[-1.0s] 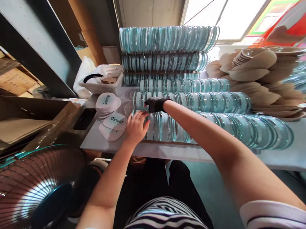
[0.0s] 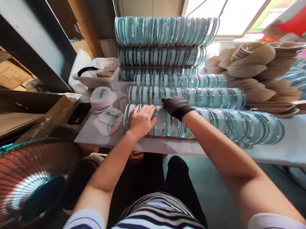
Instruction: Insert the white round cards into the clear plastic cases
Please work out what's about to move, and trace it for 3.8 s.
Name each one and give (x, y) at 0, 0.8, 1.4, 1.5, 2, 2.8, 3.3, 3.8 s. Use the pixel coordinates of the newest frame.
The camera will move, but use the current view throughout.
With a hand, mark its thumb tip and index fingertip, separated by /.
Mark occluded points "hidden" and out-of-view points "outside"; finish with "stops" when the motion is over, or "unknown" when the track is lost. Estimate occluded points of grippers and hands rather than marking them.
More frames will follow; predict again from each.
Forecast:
left hand: (156, 118)/(157, 109) (156, 117)/(156, 109) (172, 120)/(171, 111) (172, 120)/(171, 111) (170, 119)/(170, 110) (186, 123)/(185, 112) (183, 122)/(184, 112) (200, 125)/(199, 111)
right hand: (162, 108)/(159, 104) (158, 143)/(155, 141) (172, 107)/(166, 107) (172, 108)/(165, 108) (173, 139)/(171, 139) (184, 109)/(177, 109) (188, 142)/(185, 140) (203, 112)/(199, 107)

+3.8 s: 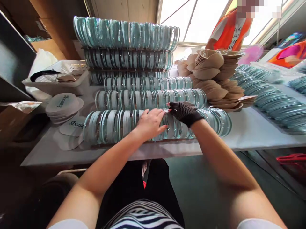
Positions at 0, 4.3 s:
left hand: (165, 125)/(164, 112) (181, 120)/(179, 114)

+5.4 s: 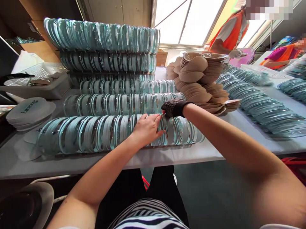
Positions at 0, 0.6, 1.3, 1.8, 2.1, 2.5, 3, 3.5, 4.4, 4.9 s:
left hand: (165, 130)/(162, 117) (164, 130)/(161, 117) (179, 133)/(177, 117) (178, 133)/(177, 117) (181, 132)/(179, 116) (193, 135)/(191, 117) (193, 135)/(191, 118) (192, 135)/(190, 118) (192, 135)/(191, 118) (190, 131)/(195, 116)
right hand: (168, 116)/(165, 114) (172, 140)/(169, 140) (177, 115)/(171, 114) (185, 145)/(182, 143) (187, 149)/(181, 145) (188, 112)/(185, 112) (187, 114)/(186, 111) unknown

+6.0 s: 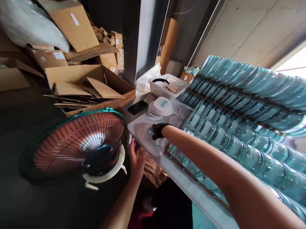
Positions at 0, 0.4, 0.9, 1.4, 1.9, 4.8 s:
white round Sbeauty card: (150, 132) (148, 143) (149, 122) (152, 125) (151, 123) (148, 115)
white round Sbeauty card: (145, 137) (136, 145) hidden hidden hidden hidden
left hand: (145, 149)/(135, 139) (141, 148)/(133, 139) (147, 126)/(136, 118) (157, 129)/(156, 124) (152, 129)/(146, 120) (148, 124)/(143, 117)
right hand: (155, 141)/(154, 133) (150, 140)/(148, 128) (159, 126)/(153, 118) (159, 128)/(154, 117) (159, 125)/(154, 121) (160, 124)/(158, 110)

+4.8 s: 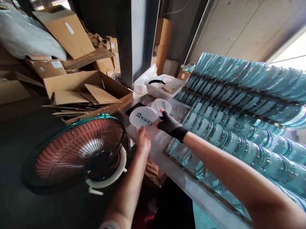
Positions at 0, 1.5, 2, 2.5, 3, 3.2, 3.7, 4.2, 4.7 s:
white round Sbeauty card: (144, 118) outside outside hidden outside outside outside outside hidden
right hand: (156, 126)/(154, 112) outside outside unknown

